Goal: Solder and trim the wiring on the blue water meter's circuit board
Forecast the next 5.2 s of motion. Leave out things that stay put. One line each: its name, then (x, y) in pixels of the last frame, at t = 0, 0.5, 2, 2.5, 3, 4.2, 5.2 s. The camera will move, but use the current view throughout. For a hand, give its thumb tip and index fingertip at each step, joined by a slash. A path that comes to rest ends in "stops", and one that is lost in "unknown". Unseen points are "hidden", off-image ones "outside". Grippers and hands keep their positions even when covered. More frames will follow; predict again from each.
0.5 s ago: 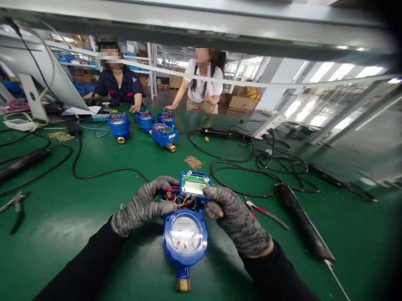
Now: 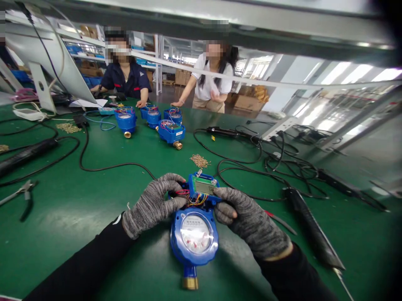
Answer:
left hand: (186, 201)/(184, 198) (190, 200)/(186, 195) (195, 223)/(195, 204) (184, 205)/(185, 198) (209, 208)/(199, 174) (208, 208)/(201, 180) (208, 209)/(201, 179)
right hand: (220, 205)/(216, 194) (220, 205)/(217, 195) (217, 197)/(212, 197) (216, 192)/(224, 216) unknown

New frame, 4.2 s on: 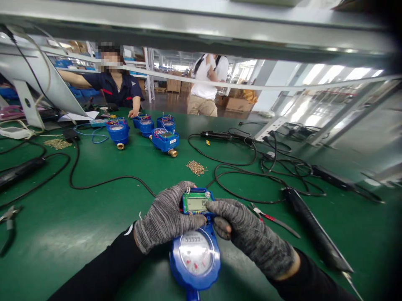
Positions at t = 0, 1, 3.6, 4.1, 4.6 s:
blue water meter with white dial: (195, 249) (196, 248) hidden hidden (186, 241)
right hand: (213, 204)/(220, 227) (211, 217)/(205, 213) unknown

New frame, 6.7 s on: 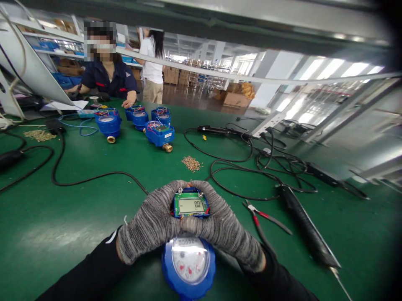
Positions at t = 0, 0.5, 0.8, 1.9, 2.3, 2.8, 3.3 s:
blue water meter with white dial: (189, 253) (195, 279) (195, 285) (187, 282) (183, 282) (186, 282) (188, 282)
green LCD circuit board in blue tray: (191, 205) (198, 226) stops
left hand: (199, 228)/(189, 187) (206, 258)/(198, 205) (200, 284)/(200, 204) (170, 230)/(178, 224) (169, 224)/(170, 221) (174, 227)/(175, 219) (176, 225)/(178, 224)
right hand: (181, 227)/(189, 188) (184, 250)/(193, 207) (183, 250)/(190, 205) (188, 247)/(196, 206) stops

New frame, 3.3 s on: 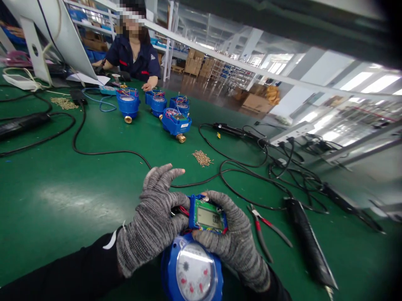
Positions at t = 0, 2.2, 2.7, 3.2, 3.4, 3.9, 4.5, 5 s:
blue water meter with white dial: (192, 261) hidden hidden (183, 242) (190, 266) (192, 263) (190, 268) (195, 268)
green LCD circuit board in blue tray: (209, 217) (197, 208) (193, 208) (206, 223) stops
left hand: (185, 210)/(188, 209) (201, 218)/(193, 210) (199, 229)/(195, 219) (198, 246)/(194, 222) (198, 239)/(194, 218) (176, 220)/(183, 196) (171, 217)/(177, 211) (196, 245)/(201, 198)

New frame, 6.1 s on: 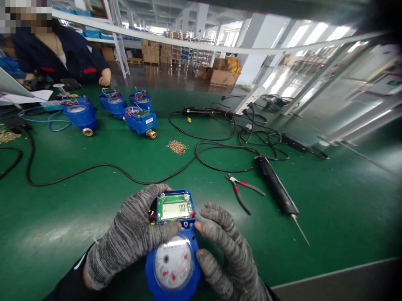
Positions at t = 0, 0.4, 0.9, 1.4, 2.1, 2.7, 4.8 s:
blue water meter with white dial: (173, 253) (173, 253) (172, 251) (173, 251) (175, 254) (176, 254) (157, 228)
right hand: (207, 251)/(202, 228) (180, 275)/(183, 230) (174, 290)/(182, 232) (178, 271)/(184, 231) (220, 246)/(217, 224) (195, 229)/(198, 195) (169, 238)/(173, 193)

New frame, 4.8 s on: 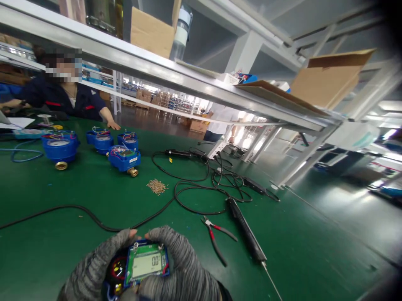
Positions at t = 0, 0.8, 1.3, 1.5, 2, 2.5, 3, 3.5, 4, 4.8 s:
blue water meter with white dial: (126, 284) outside outside outside outside outside outside outside stops
green LCD circuit board in blue tray: (147, 263) (146, 260) (146, 261) (151, 256) (150, 258) stops
right hand: (138, 299)/(149, 237) (141, 282)/(149, 232) (141, 282)/(148, 233) (142, 280)/(151, 233) (143, 282)/(151, 234) (144, 279)/(152, 235) (144, 279)/(153, 233) (144, 281)/(153, 234) (144, 282)/(153, 234) (146, 276)/(152, 234)

